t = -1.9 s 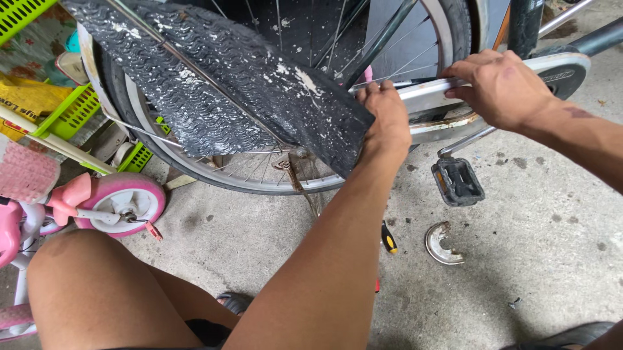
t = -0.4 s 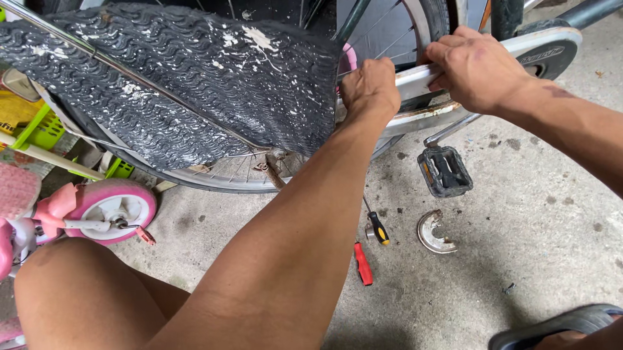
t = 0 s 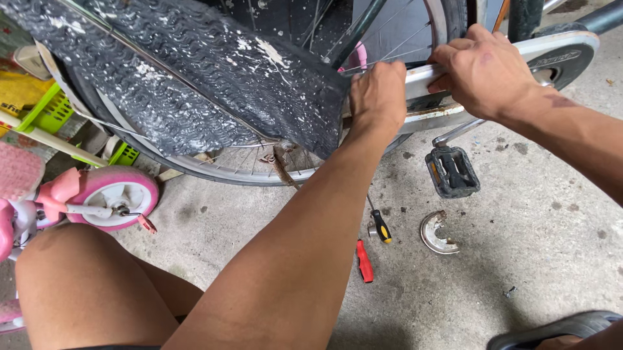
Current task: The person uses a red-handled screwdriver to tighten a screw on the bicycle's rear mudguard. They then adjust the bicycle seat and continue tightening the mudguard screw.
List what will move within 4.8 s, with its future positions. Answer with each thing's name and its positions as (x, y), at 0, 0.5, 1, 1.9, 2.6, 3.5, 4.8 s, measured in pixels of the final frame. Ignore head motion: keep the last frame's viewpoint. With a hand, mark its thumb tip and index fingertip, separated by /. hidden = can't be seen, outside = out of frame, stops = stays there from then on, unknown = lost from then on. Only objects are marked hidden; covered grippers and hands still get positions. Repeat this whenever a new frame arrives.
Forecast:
silver bicycle chain guard: (443, 97) (425, 105) (416, 102) (394, 107) (392, 106) (389, 106) (378, 113)
paint-speckled black rubber mat: (200, 83) (200, 100) (208, 115) (207, 121) (226, 114) (221, 117) (206, 125)
left hand: (392, 84)/(396, 75) (358, 108)/(366, 89) (318, 117)/(295, 105) (315, 113)/(290, 106) (322, 120)/(286, 111) (321, 126)/(283, 106) (293, 143)/(279, 100)
right hand: (435, 87)/(437, 58) (403, 97)/(407, 69) (375, 101)/(385, 79) (377, 100)/(388, 84) (365, 97)/(375, 78) (378, 91)/(390, 78) (367, 97)/(391, 80)

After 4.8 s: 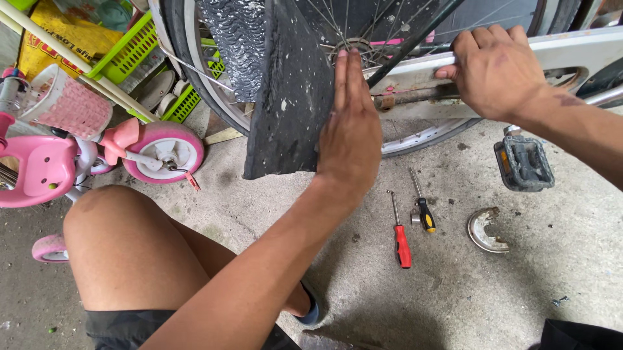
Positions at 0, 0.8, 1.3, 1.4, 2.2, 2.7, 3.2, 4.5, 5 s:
silver bicycle chain guard: (453, 86) (494, 68) (480, 71) (479, 75) (477, 82) (480, 82) (482, 81) (488, 84) (477, 84)
paint-speckled black rubber mat: (273, 78) (279, 64) (273, 60) (276, 60) (273, 64) (263, 69) (254, 65) (251, 52) (250, 52)
left hand: (357, 107)/(350, 59) (380, 116)/(367, 106) (381, 120)/(363, 104) (383, 119)/(361, 89) (373, 68)/(351, 56) (364, 81)/(365, 83) (368, 73)/(369, 74) (361, 51)/(358, 56) (368, 55)/(363, 60)
right hand: (438, 69)/(467, 53) (379, 133)/(357, 132) (389, 113)/(360, 112) (387, 114)/(358, 108) (392, 115)/(372, 106) (387, 121)/(362, 115) (418, 116)/(365, 115) (396, 102)/(383, 101) (478, 110)/(451, 123)

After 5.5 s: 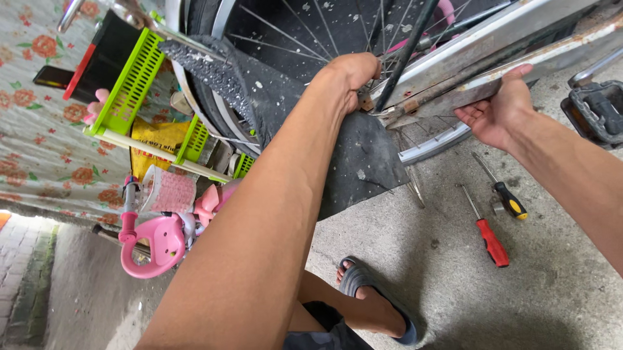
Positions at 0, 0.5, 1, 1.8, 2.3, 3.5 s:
silver bicycle chain guard: (492, 60) (502, 59) (508, 62) (497, 60) (501, 59) (587, 15)
paint-speckled black rubber mat: (274, 107) (279, 107) (282, 101) (276, 101) (278, 100) (285, 85)
black bicycle pedal: (596, 115) (596, 115) (596, 115) (596, 115) (596, 115) (611, 114)
right hand: (528, 64)/(467, 85) (527, 67)/(514, 85) outside outside outside outside

